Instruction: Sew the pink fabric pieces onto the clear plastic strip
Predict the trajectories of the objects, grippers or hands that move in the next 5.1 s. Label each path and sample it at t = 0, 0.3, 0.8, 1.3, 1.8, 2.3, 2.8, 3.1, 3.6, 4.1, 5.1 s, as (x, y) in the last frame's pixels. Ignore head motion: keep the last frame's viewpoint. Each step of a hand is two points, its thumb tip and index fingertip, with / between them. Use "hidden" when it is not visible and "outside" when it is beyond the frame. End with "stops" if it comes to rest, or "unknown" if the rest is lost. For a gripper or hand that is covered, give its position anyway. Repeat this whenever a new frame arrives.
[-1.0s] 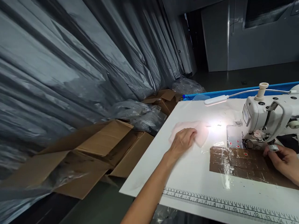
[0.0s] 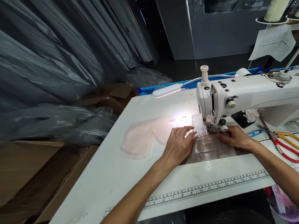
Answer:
sheer pale pink fabric piece: (210, 147) (214, 147) (215, 145) (217, 147) (213, 147) (215, 147) (202, 150) (201, 147) stops
left hand: (189, 137)/(196, 133) (205, 154)/(207, 146) (201, 148)/(204, 142) (219, 155)/(218, 139) outside/(244, 218) (204, 151)/(206, 144) (196, 140)/(200, 134) (200, 148)/(200, 136) (199, 144)/(195, 134) stops
right hand: (217, 135)/(220, 138) (221, 141)/(220, 138) (228, 124)/(225, 124) (220, 151)/(208, 137) (232, 138)/(227, 134) (226, 140)/(226, 140) (203, 140)/(203, 139) (212, 140)/(206, 138) (213, 140)/(204, 135) (212, 140)/(204, 135) (218, 141)/(207, 139)

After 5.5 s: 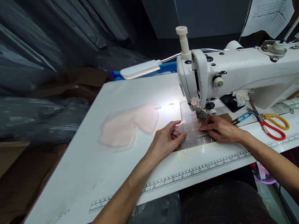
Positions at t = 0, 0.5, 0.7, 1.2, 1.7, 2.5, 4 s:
sheer pale pink fabric piece: (192, 133) (191, 133) (191, 133) (193, 131) (192, 126) stops
left hand: (187, 133)/(183, 123) (186, 133)/(183, 123) (185, 133)/(183, 123) (192, 129)/(194, 127) (194, 122)/(196, 117) (194, 127)/(197, 118) (196, 127)/(198, 124)
right hand: (207, 130)/(197, 132) (210, 132)/(198, 133) (208, 136)/(197, 139) (208, 136)/(198, 138) (205, 129)/(197, 127) stops

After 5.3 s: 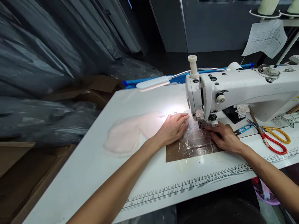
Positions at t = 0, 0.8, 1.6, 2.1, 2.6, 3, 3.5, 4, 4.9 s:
sheer pale pink fabric piece: (192, 126) (194, 131) (195, 131) (195, 129) (193, 125) (192, 124) (190, 121) (189, 121) (186, 120)
left hand: (188, 123)/(190, 120) (197, 139)/(198, 141) (200, 141)/(202, 142) (200, 145)/(203, 145) (197, 145)/(202, 142) (196, 143)/(200, 137) (196, 140)/(200, 131) (197, 139)/(199, 129) (197, 134)/(194, 125)
right hand: (212, 132)/(203, 129) (202, 143)/(200, 140) (208, 136)/(201, 132) (208, 139)/(200, 136) (206, 137)/(199, 132) stops

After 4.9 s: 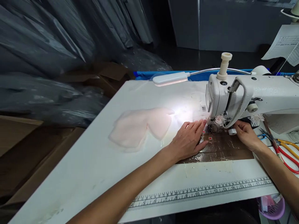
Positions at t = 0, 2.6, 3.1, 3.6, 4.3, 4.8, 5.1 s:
sheer pale pink fabric piece: (196, 121) (195, 117) (195, 124) (195, 129) (194, 131) (195, 129) (195, 129)
blue thread snips: (262, 136) (262, 136) (262, 143) (243, 147) (210, 130) (208, 128) (207, 128)
left hand: (207, 137)/(204, 127) (201, 126)/(201, 124) (205, 129)/(206, 125) (206, 131)/(208, 124) (206, 131)/(208, 123) (205, 130)/(205, 119) (205, 130)/(204, 119)

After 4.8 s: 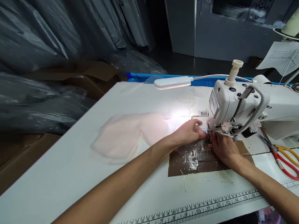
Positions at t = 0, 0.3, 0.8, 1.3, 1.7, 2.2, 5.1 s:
sheer pale pink fabric piece: (195, 136) (195, 136) (194, 136) (195, 135) (179, 110) (181, 100) hidden
blue thread snips: (209, 135) (209, 135) (208, 135) (221, 139) (234, 143) (250, 148) hidden
left hand: (206, 137)/(205, 126) (206, 137)/(204, 125) (207, 138)/(204, 125) (207, 139)/(207, 127) (191, 104)/(184, 111) (191, 101)/(192, 97) (113, 125)/(121, 123)
right hand: (209, 137)/(212, 140) (209, 136)/(212, 139) (209, 134)/(210, 137) (227, 137)/(228, 147) (244, 148)/(243, 156) (243, 146)/(241, 142) unknown

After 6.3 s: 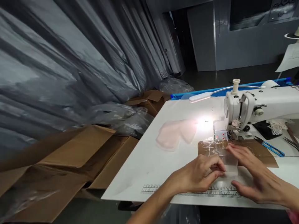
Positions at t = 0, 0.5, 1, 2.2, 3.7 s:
sheer pale pink fabric piece: (228, 167) (230, 157) (225, 150) (225, 149) (230, 151)
left hand: (222, 174)/(225, 174) (226, 158)/(226, 152) (220, 135)/(214, 138) (214, 133)/(210, 134) (214, 137)/(214, 138)
right hand: (235, 180)/(226, 151) (236, 167)/(233, 161) (230, 136)/(234, 142) (233, 133)/(235, 139) (243, 132)/(247, 140)

